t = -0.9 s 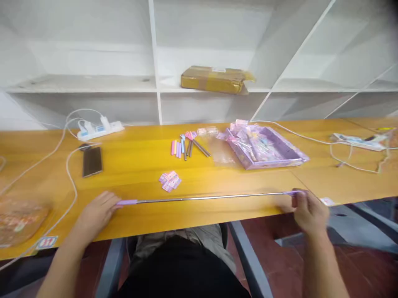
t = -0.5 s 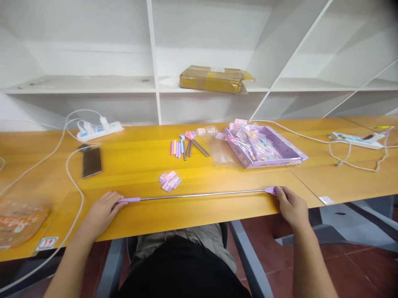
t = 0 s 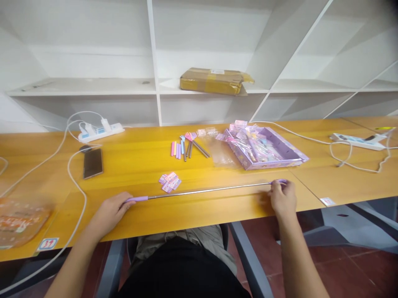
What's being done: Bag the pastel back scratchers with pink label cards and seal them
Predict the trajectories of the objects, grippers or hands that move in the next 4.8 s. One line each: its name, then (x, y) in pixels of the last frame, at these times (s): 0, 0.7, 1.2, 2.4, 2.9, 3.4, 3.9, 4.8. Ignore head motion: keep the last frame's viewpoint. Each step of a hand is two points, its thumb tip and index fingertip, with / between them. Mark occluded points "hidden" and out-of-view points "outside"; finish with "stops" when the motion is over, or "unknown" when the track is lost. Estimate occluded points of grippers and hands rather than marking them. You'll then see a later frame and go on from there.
purple telescopic back scratcher: (205, 191) (187, 200) (187, 201) (202, 195) (201, 194) (206, 191) (177, 200) (164, 151)
left hand: (135, 200)/(134, 204) (172, 205)/(166, 213) (171, 205)/(166, 211) (125, 205)/(123, 209) (127, 203)/(126, 205) (129, 202)/(129, 205) (162, 212)/(161, 219) (162, 167)/(158, 164)
right hand: (274, 178)/(274, 181) (207, 196)/(203, 196) (206, 196)/(202, 200) unknown

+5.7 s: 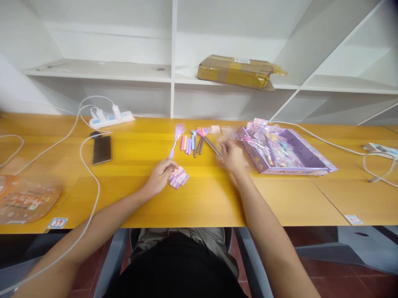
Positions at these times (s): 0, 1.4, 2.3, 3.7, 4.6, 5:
purple telescopic back scratcher: (175, 146) (204, 145) (186, 157) (176, 157) (167, 155) (167, 156)
clear plastic sleeve bag: (228, 146) (159, 155) (149, 152) (146, 153) (146, 150) (151, 152)
left hand: (175, 166)/(177, 168) (167, 156)/(167, 159) (161, 151)/(160, 156) (154, 145)/(155, 150) (160, 151)/(161, 157) (161, 151)/(162, 157)
right hand: (223, 145)/(220, 146) (203, 153)/(200, 154) (195, 162)/(190, 159) (190, 165)/(190, 169) (189, 168)/(190, 174) (189, 170)/(188, 178)

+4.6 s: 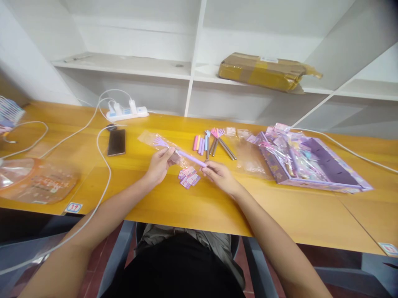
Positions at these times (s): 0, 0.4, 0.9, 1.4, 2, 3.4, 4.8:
purple telescopic back scratcher: (180, 152) (181, 153) (178, 153) (176, 154) (179, 155) (183, 159) (187, 215)
clear plastic sleeve bag: (160, 145) (166, 148) (164, 143) (170, 150) (174, 149) (178, 154) (186, 219)
left hand: (175, 147)/(175, 153) (176, 148)/(175, 154) (185, 157)/(184, 161) (188, 161)/(187, 166) (195, 171)/(193, 177) (200, 183)/(198, 181) (191, 166)/(189, 166)
right hand: (202, 168)/(202, 174) (203, 170)/(201, 178) (198, 175)/(197, 177) (197, 186)/(196, 166) (198, 176)/(200, 176) (197, 178)/(195, 187) (197, 170)/(194, 166)

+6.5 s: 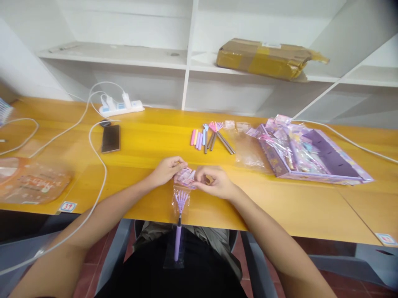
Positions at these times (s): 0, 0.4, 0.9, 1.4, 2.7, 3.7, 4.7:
purple telescopic back scratcher: (179, 225) (179, 225) (179, 225) (179, 225) (179, 225) (183, 221) (187, 223)
clear plastic sleeve bag: (178, 225) (178, 225) (178, 225) (178, 225) (178, 225) (181, 222) (186, 222)
pink label card: (188, 174) (191, 169) (193, 162) (190, 167) (186, 180) (188, 173) (189, 174)
left hand: (189, 163)/(185, 169) (192, 172)/(191, 169) (190, 170)/(190, 165) (186, 164)/(188, 163) (186, 164)/(188, 161) (194, 182)/(192, 176) (194, 183)/(191, 172)
right hand: (193, 182)/(201, 183) (194, 171)/(200, 171) (195, 168)/(193, 157) (195, 172)/(189, 163) (197, 175)/(191, 177) (196, 176)/(196, 177) (193, 176)/(194, 165)

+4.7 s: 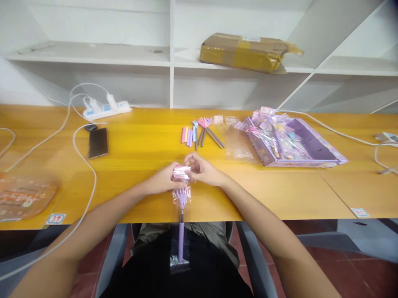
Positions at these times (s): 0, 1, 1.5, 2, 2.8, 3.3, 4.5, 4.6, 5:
purple telescopic back scratcher: (182, 222) (230, 123) hidden hidden hidden hidden hidden hidden hidden
clear plastic sleeve bag: (181, 220) (232, 118) hidden hidden hidden hidden hidden hidden hidden
pink label card: (182, 172) (251, 72) (252, 97) (252, 112) stops
pink handle grip: (183, 135) (183, 135) (183, 135) (183, 135) (183, 135) (174, 132) (180, 161) stops
pink-claw metal back scratcher: (210, 132) (210, 132) (210, 132) (210, 132) (213, 131) (242, 117) (211, 146) stops
left hand: (186, 181)/(183, 170) (159, 145)/(166, 149) (162, 149)/(168, 153) (168, 153)/(172, 160) (178, 134)/(176, 133) (175, 135)/(173, 139) (177, 164)/(176, 167) stops
right hand: (185, 174)/(186, 163) (226, 130)/(225, 133) unknown

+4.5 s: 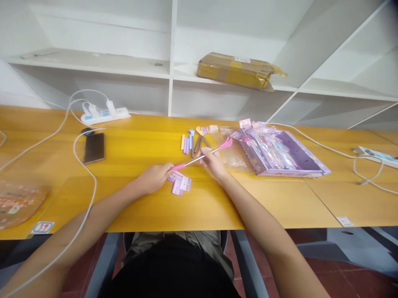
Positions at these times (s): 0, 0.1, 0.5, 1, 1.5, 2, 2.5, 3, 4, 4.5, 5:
pink handle grip: (177, 168) (176, 167) (176, 167) (176, 169) (172, 163) (167, 167) (165, 168) (167, 170) (168, 170) (161, 168) (106, 175)
pink-claw metal back scratcher: (206, 155) (207, 154) (207, 154) (207, 155) (202, 153) (197, 159) (193, 160) (188, 165) (185, 166) (179, 168) (197, 180)
left hand: (174, 170)/(172, 174) (173, 170)/(172, 173) (173, 170)/(172, 173) (174, 173)/(173, 175) (172, 165)/(171, 169) (173, 168)/(172, 166) (172, 167)/(170, 168) (172, 170)/(171, 170) (176, 172)/(172, 169) (170, 171)/(164, 170) (116, 176)/(118, 177)
right hand: (202, 147)/(198, 157) (202, 147)/(197, 158) (201, 149)/(193, 159) (199, 151)/(191, 163) (226, 135)/(216, 140) (209, 142)/(207, 150) (203, 146)/(202, 154) (193, 154)/(194, 161) (186, 164)/(185, 154) (183, 168)/(186, 169) (264, 182)/(251, 176)

